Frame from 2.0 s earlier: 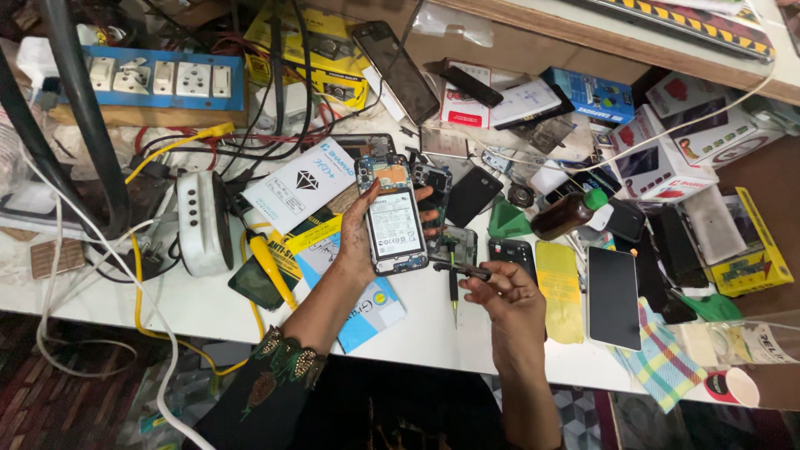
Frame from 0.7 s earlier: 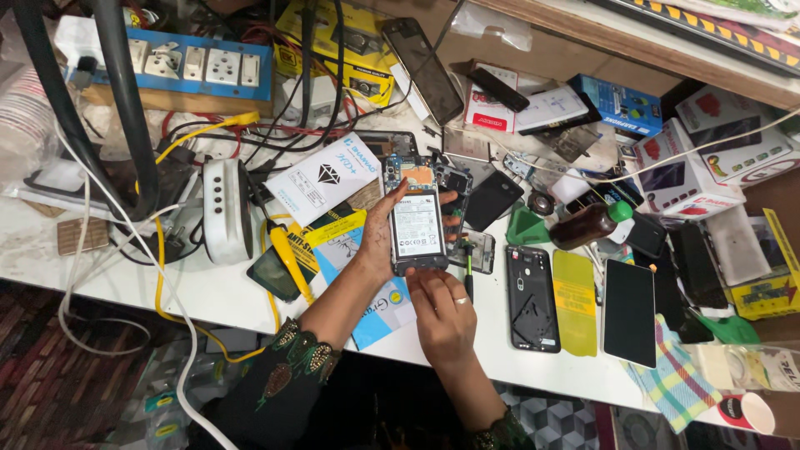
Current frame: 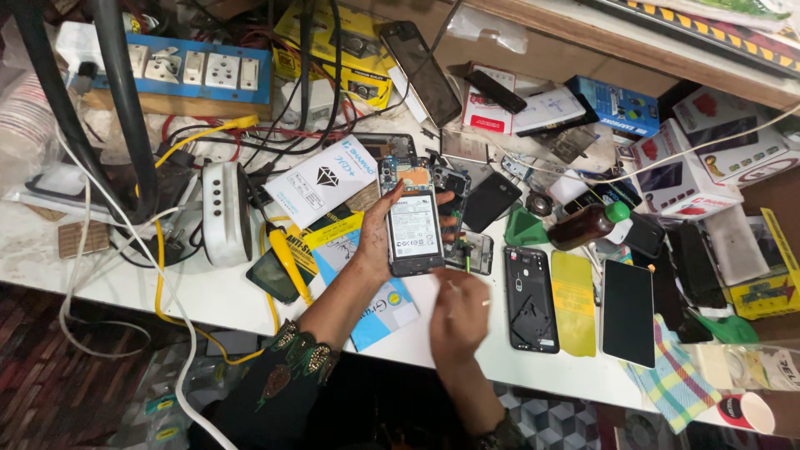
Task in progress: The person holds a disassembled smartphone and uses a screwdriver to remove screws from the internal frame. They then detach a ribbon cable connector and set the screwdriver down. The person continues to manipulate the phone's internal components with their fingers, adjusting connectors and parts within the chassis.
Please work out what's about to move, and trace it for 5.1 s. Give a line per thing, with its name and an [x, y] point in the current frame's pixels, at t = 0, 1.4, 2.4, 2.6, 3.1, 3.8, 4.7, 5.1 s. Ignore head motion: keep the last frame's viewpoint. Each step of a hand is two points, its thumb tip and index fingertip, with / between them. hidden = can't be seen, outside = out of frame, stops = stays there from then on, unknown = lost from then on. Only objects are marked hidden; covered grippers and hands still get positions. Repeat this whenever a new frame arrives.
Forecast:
left hand: [396, 181]/[438, 186] [417, 195]/[437, 183] [426, 204]/[440, 178] [430, 208]/[445, 183] [430, 209]/[445, 180] [428, 209]/[445, 180] [419, 202]/[434, 176] [420, 205]/[434, 180]
right hand: [440, 276]/[440, 275] [428, 270]/[428, 260] [433, 267]/[427, 260] [452, 262]/[444, 250] [460, 258]/[450, 252] [466, 259]/[451, 249] [505, 262]/[496, 251] [550, 268]/[551, 257]

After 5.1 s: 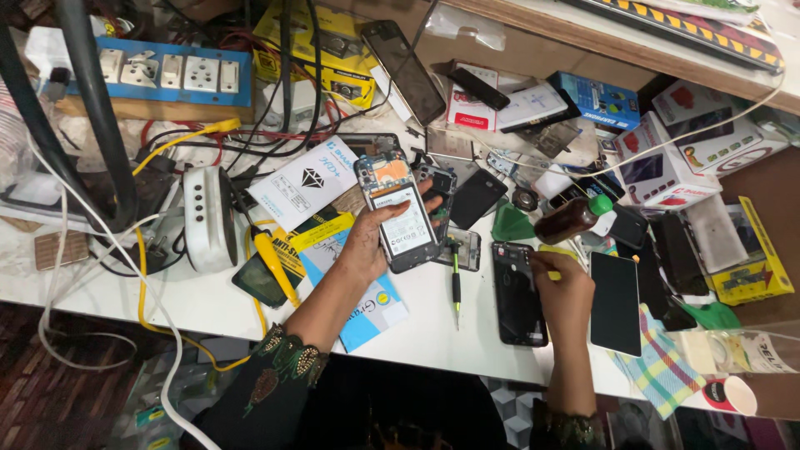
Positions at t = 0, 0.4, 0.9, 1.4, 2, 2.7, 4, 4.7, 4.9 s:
disassembled smartphone with exposed battery: [396, 211] [415, 226] [418, 225] [417, 224] [408, 219] stops
black phone back cover: [518, 294] [518, 294] [518, 294] [521, 288] [496, 246] [488, 235] stops
small black phone speaker module: [414, 259] [415, 279] stops
left hand: [404, 205]/[419, 179] [425, 224]/[442, 203] [428, 227]/[446, 209] [427, 226]/[446, 206] [418, 215]/[433, 194] [421, 218]/[436, 197] [420, 219]/[434, 193] [421, 221]/[437, 202] [421, 221]/[438, 200]
right hand: [536, 264]/[537, 253] [543, 267]/[538, 261] [524, 323]/[539, 287] [493, 328]/[536, 294] [476, 280]/[516, 249] [530, 263]/[535, 255] [539, 226]/[534, 216] [480, 257]/[484, 240] [477, 258]/[483, 239]

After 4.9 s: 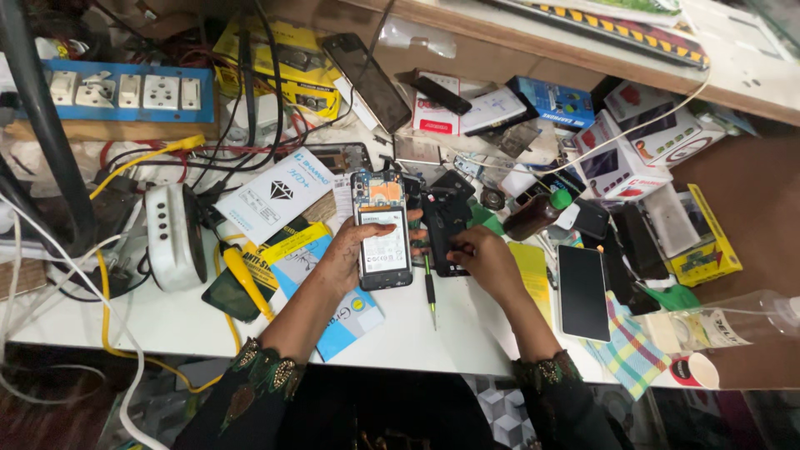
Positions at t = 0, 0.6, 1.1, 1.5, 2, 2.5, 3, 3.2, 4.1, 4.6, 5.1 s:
disassembled smartphone with exposed battery: [381, 229] [383, 232] [387, 234] [400, 249] [406, 261] [401, 265] [398, 267] [398, 267] [403, 271] stops
small black phone speaker module: [386, 280] [387, 283] [387, 285] [386, 301] [385, 310] [384, 314] [384, 316] [384, 315] [389, 318] stops
left hand: [390, 227]/[406, 205] [393, 229]/[407, 208] [396, 230]/[411, 213] [410, 249]/[427, 229] [415, 264]/[438, 246] [413, 266]/[424, 250] [413, 264]/[428, 254] [413, 266]/[430, 256] [414, 271]/[431, 260] stops
right hand: [450, 259]/[454, 241] [456, 259]/[458, 249] [475, 244]/[468, 229] [471, 237]/[470, 229] [474, 227]/[471, 222] [411, 242]/[413, 234] [412, 239]/[416, 228] [416, 242]/[411, 232] [419, 240]/[413, 233] stops

